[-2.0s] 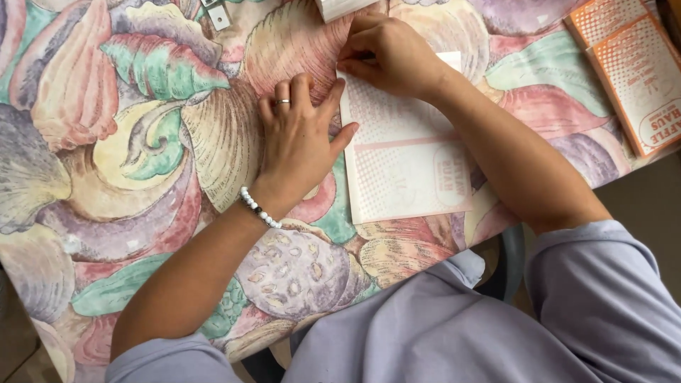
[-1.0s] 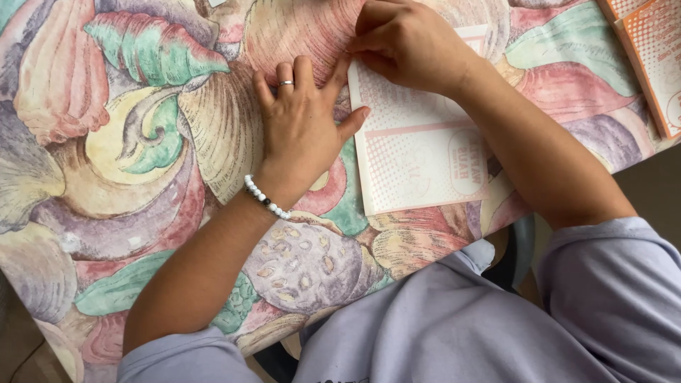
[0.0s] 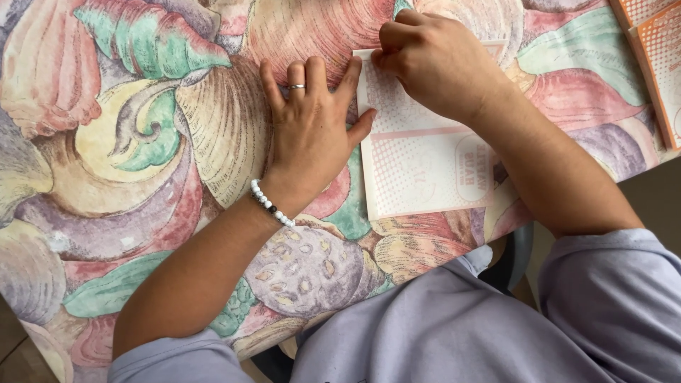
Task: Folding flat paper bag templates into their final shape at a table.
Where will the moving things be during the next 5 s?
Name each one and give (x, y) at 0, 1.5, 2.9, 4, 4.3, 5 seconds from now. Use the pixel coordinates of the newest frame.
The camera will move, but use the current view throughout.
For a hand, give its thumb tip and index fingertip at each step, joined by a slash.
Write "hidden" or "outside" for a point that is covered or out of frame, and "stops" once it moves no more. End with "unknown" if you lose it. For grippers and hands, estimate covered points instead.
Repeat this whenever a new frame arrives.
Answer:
left hand: (377, 113)/(357, 56) (379, 114)/(355, 49) (357, 89)/(372, 30) (381, 101)/(382, 48) (384, 101)/(386, 49) (386, 97)/(386, 45)
right hand: (378, 55)/(393, 65) (368, 59)/(382, 61) (374, 58)/(373, 58) (451, 60)/(457, 64) (457, 58)/(459, 62) (476, 45)/(466, 42)

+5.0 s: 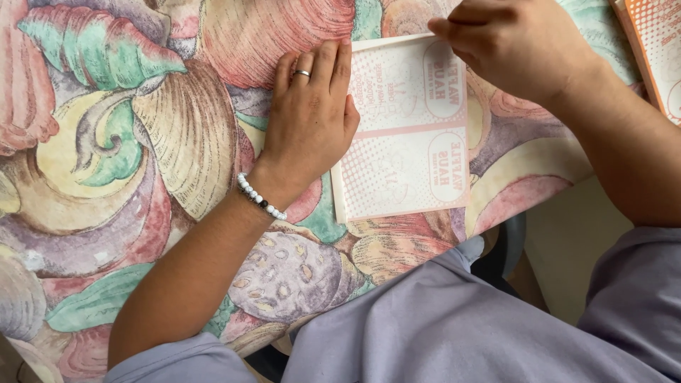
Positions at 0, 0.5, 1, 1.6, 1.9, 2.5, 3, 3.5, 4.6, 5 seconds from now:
orange and white Waffle Haus paper bag template: (402, 130) (401, 130) (401, 132) (402, 130) (404, 132) (402, 129) (402, 132) (396, 134) (466, 55) (446, 90)
left hand: (352, 95)/(346, 40) (351, 98)/(349, 43) (350, 100)/(349, 42) (349, 98)/(351, 42) (352, 101)/(359, 40) (357, 99)/(366, 42) (359, 96)/(353, 42) (350, 83)/(348, 41) (372, 65)/(377, 45) (360, 55)/(363, 53)
right hand: (447, 32)/(436, 30) (432, 44)/(448, 54) (449, 45)/(412, 38) (467, 40)/(398, 36) (452, 42)/(399, 43) (470, 45)/(474, 46) (401, 65)/(387, 42) (381, 67)/(378, 51) (522, 59)/(530, 37) (505, 80)/(521, 72)

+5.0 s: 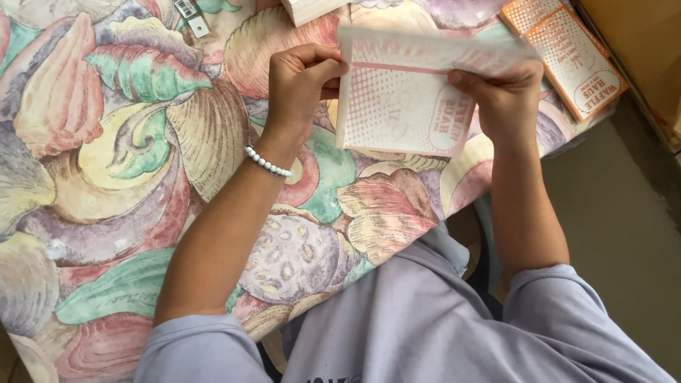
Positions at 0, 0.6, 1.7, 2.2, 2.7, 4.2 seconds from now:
orange and white Waffle Haus paper bag template: (410, 85) (409, 77) (347, 97) (381, 96) (394, 86) (390, 102)
left hand: (347, 63)/(350, 60) (350, 60)/(349, 41) (342, 42)/(335, 38) (357, 59)/(346, 57) (353, 51)/(349, 54) (352, 149)/(347, 101)
right hand: (450, 78)/(459, 71) (475, 97)/(472, 63) (394, 72)/(416, 59) (429, 81)/(452, 37) (403, 51)/(444, 5) (391, 135)/(380, 131)

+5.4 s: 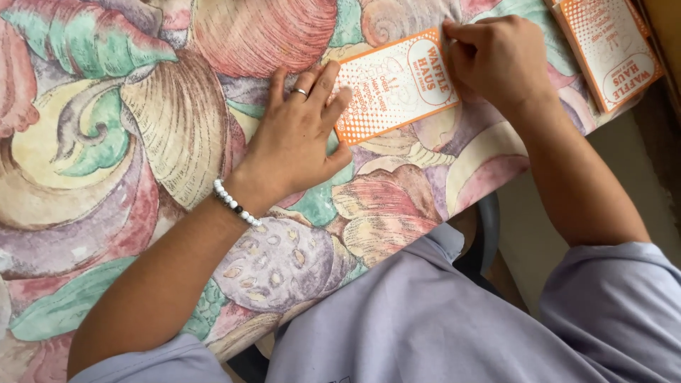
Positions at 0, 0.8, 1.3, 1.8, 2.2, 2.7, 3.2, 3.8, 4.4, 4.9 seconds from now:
orange and white Waffle Haus paper bag template: (396, 87) (387, 92) (391, 64) (585, 12) (612, 36) stops
left hand: (348, 145)/(351, 89) (356, 75)/(343, 56) (371, 46)/(359, 44) outside outside outside outside outside outside unknown
right hand: (460, 36)/(444, 30) (437, 113)/(425, 105) outside outside outside outside outside outside outside unknown

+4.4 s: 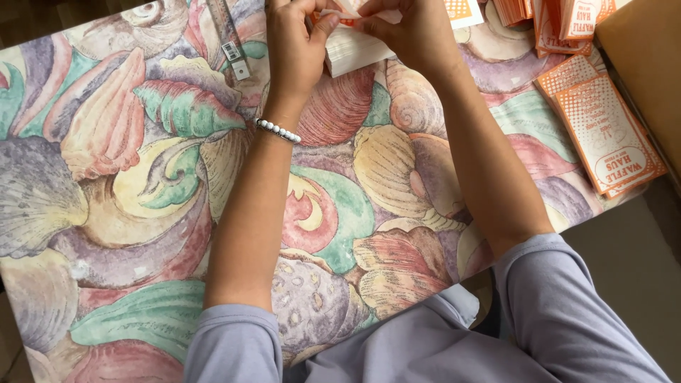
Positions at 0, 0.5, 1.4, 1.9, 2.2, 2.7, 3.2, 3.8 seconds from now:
orange and white Waffle Haus paper bag template: (356, 9) (363, 28) (377, 69) (378, 65) (379, 71) (378, 70) (377, 74) (379, 78)

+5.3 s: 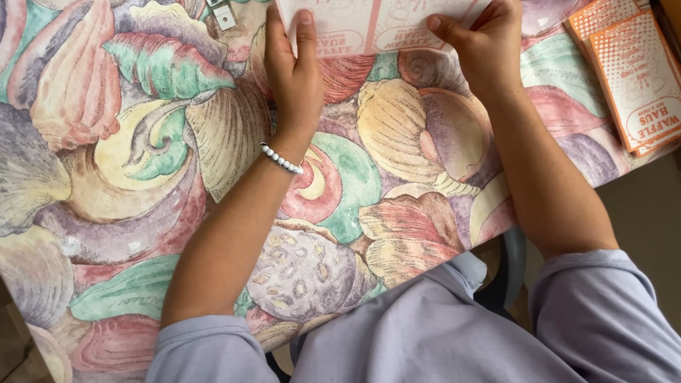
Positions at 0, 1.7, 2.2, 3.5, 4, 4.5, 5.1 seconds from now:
orange and white Waffle Haus paper bag template: (377, 17) (368, 12) (406, 120) (408, 132) stops
left hand: (302, 19)/outside (303, 24)/outside (322, 117)/(311, 94) (338, 80)/(338, 76) (337, 82)/(339, 76) (334, 76)/(341, 72) (342, 75)/(351, 68)

